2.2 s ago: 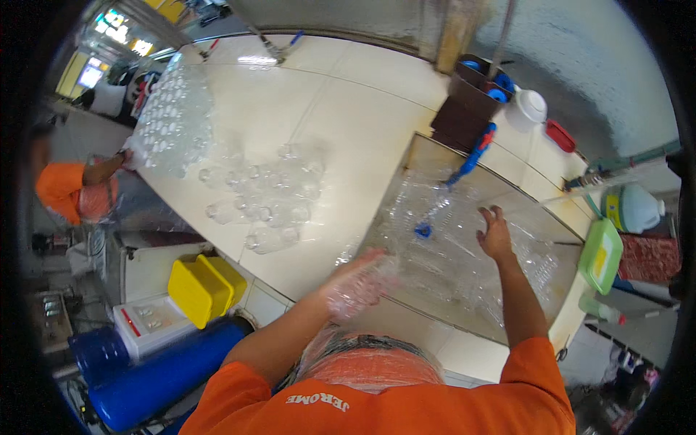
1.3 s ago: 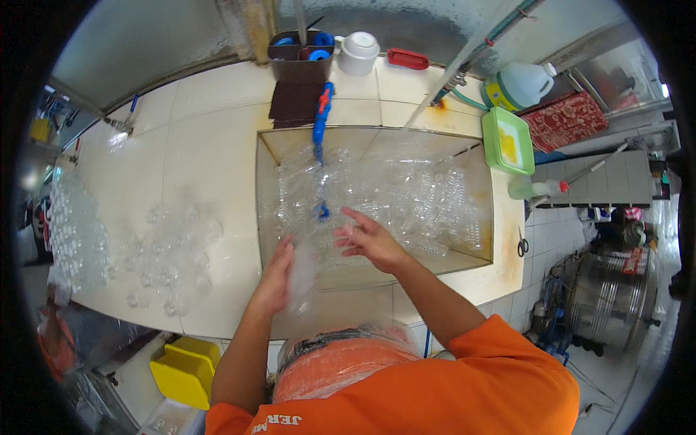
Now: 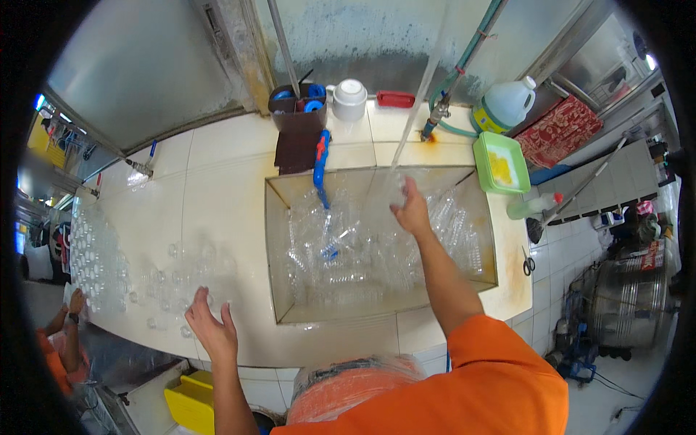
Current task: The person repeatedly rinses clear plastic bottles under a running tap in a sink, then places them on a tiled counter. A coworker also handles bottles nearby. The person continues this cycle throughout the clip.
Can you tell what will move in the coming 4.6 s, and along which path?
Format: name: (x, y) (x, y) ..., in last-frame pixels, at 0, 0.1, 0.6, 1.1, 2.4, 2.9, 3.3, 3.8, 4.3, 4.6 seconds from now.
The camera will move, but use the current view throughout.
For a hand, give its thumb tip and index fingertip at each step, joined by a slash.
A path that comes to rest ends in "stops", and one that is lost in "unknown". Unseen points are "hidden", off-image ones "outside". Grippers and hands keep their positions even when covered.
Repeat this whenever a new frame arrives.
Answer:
clear plastic bottle: (388, 198) (387, 181) (370, 227) (319, 316) hidden hidden hidden hidden hidden hidden
clear plastic bottle: hidden hidden hidden hidden (357, 294) (311, 318) (209, 296) (201, 297) hidden hidden
clear plastic bottle: hidden hidden hidden hidden hidden hidden (394, 213) (389, 187) (344, 240) (349, 300)
left hand: (224, 307)/(204, 290) (217, 305)/(196, 288) (295, 296)/(286, 275) (305, 289)/(322, 290) (347, 260)/(359, 263) (301, 281)/(314, 272) (244, 303)/(224, 279) (232, 290)/(211, 274) (308, 278)/(295, 259) (337, 284)/(350, 284)
right hand: (392, 208)/(404, 178) (392, 190)/(405, 158) (362, 233)/(365, 221) (385, 239)/(374, 223) (369, 194)/(377, 197) (372, 205)/(387, 195) (389, 218)/(391, 206) (396, 185)/(403, 159) (364, 224)/(364, 212) (339, 265)/(346, 245)

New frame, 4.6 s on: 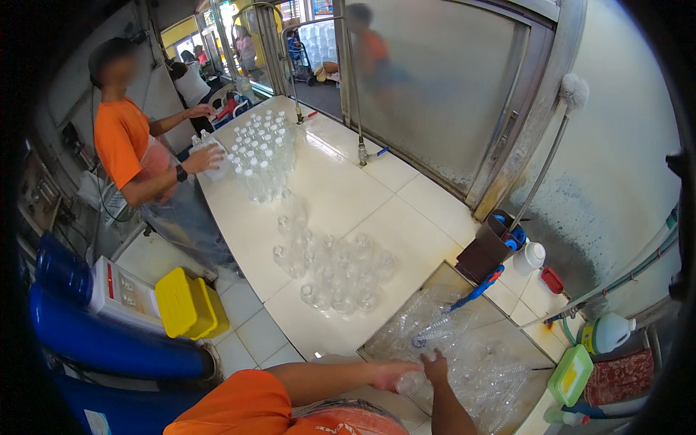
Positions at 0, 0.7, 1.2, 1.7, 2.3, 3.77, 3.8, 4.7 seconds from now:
clear plastic bottle: (412, 383) (337, 367) (292, 304) (298, 292) hidden hidden hidden hidden
clear plastic bottle: hidden hidden (458, 364) (504, 332) (383, 383) (305, 314) stops
clear plastic bottle: hidden hidden hidden hidden hidden (468, 364) (457, 368) (374, 380)
left hand: (422, 367)/(425, 375) (344, 348)/(355, 348) (299, 316)/(279, 293) (289, 323)/(272, 303) (404, 362)/(408, 363) (316, 347)/(309, 334) (328, 354)/(324, 342) (380, 353)/(388, 348)
right hand: (418, 356)/(434, 349) (427, 365)/(435, 368) (453, 358)/(461, 351) (516, 330)/(524, 322) (435, 355)/(434, 351) (483, 352)/(480, 347) (482, 355)/(475, 350) (469, 345)/(485, 340)

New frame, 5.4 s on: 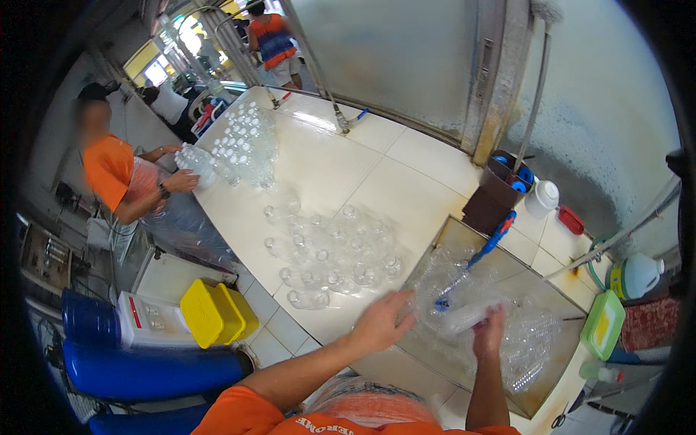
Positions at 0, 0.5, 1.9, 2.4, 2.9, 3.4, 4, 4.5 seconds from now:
clear plastic bottle: (469, 315) (413, 363) hidden hidden hidden hidden hidden hidden
clear plastic bottle: hidden hidden (393, 351) (381, 363) (380, 352) (318, 344) (299, 282) (307, 284)
clear plastic bottle: hidden hidden hidden (400, 298) (532, 284) (484, 307) (503, 322) (484, 325)
left hand: (413, 316)/(409, 295) (428, 337)/(434, 342) (402, 329)/(410, 332) (401, 339)/(411, 340) (396, 333)/(414, 337) (310, 348)/(305, 327) (301, 294)/(277, 267) (281, 314)/(274, 288)
right hand: (482, 311)/(479, 302) (430, 301)/(423, 312) (457, 317)/(451, 313) (393, 294)/(415, 290) (526, 288)/(548, 277) (501, 297)/(516, 286) (513, 321)/(495, 309) (497, 327)/(486, 307)

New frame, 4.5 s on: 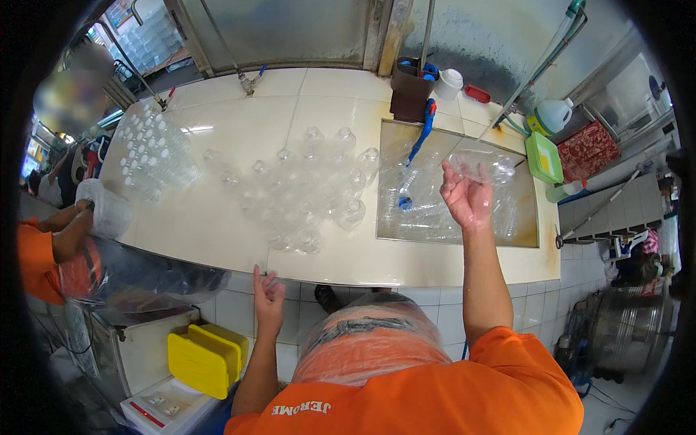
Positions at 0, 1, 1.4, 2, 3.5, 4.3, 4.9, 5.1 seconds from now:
clear plastic bottle: (470, 170) (370, 166) hidden hidden hidden hidden hidden hidden
bunch of uncapped clear bottles: (304, 190) (313, 196) (279, 186) (240, 170) (217, 156) stops
clear plastic bottle: hidden hidden hidden hidden hidden hidden (452, 186) (466, 154)
left hand: (282, 288)/(258, 268) (363, 282)/(374, 254) (339, 251)/(342, 227) (298, 214)/(295, 192) (282, 190)/(273, 179) (285, 209)/(275, 194) (368, 232)/(365, 207) (367, 234)/(364, 209)
right hand: (481, 164)/(462, 158) (379, 168)/(368, 157) (315, 124)/(307, 123) (273, 105)/(269, 103) (512, 254)/(521, 249) (495, 242)/(500, 235) (451, 187)/(455, 174) (468, 156)/(477, 142)

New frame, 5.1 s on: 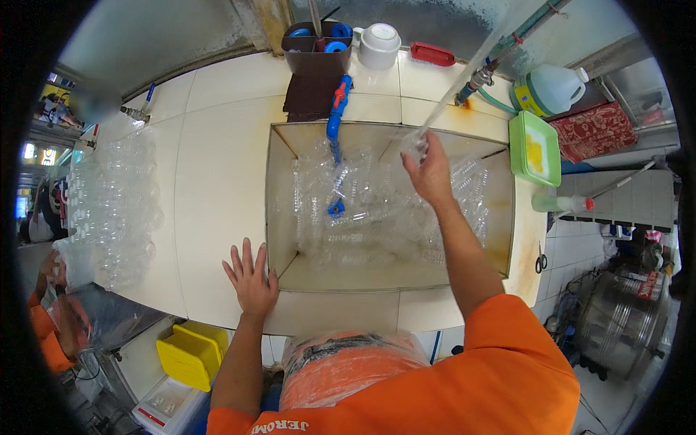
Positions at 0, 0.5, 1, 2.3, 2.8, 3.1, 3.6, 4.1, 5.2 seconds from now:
clear plastic bottle: (403, 154) (348, 244) (380, 279) hidden hidden hidden hidden hidden hidden
clear plastic bottle: hidden hidden hidden (353, 228) (305, 293) (182, 257) (152, 244) hidden hidden
clear plastic bottle: hidden hidden hidden hidden hidden (402, 164) (372, 203) (321, 283) hidden
left hand: (270, 274)/(262, 247) (321, 246)/(321, 235) (375, 247)/(393, 249) (295, 236)/(291, 219) (290, 259)/(313, 258) (179, 254)/(174, 249) (159, 237)/(142, 234) (306, 247)/(321, 248) (231, 229)/(220, 213)
right hand: (406, 157)/(423, 133) (372, 217)/(367, 204) (381, 208)/(372, 192) (366, 197)/(359, 204) (378, 174)/(362, 153) (385, 159)/(401, 151) (381, 182)/(382, 186) (383, 199)/(367, 182) (383, 189)/(372, 189)

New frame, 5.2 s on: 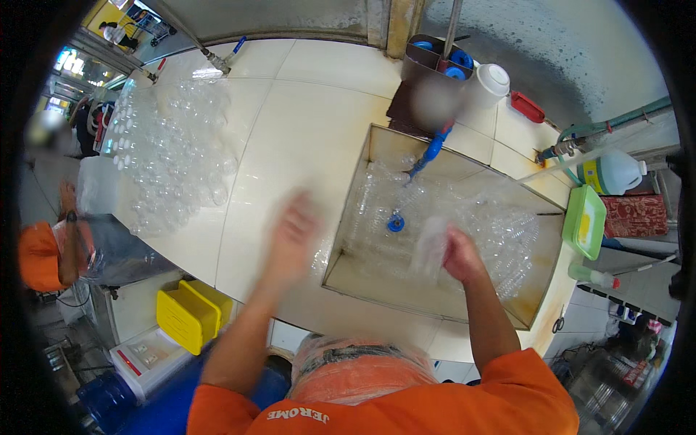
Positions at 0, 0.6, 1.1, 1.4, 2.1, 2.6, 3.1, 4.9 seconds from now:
clear plastic bottle: (430, 249) (404, 295) (345, 292) (178, 220) hidden hidden hidden hidden
clear plastic bottle: hidden (400, 188) (502, 192) (539, 169) (367, 290) (314, 297) (208, 179) hidden
clear plastic bottle: hidden hidden hidden hidden hidden (398, 207) (531, 187) (450, 238)
left hand: (306, 217)/(295, 196) (404, 249)/(405, 244) (332, 259)/(323, 235) (192, 216)/(162, 209) (369, 252)/(374, 245) (312, 264)/(334, 252) (213, 179)/(193, 160) (246, 121)/(229, 102)
right hand: (456, 221)/(444, 217) (397, 188)/(408, 186) (505, 185)/(517, 179) (567, 159)/(568, 151) (383, 182)/(397, 175) (391, 213)/(405, 197) (526, 194)/(551, 174) (494, 204)/(488, 202)

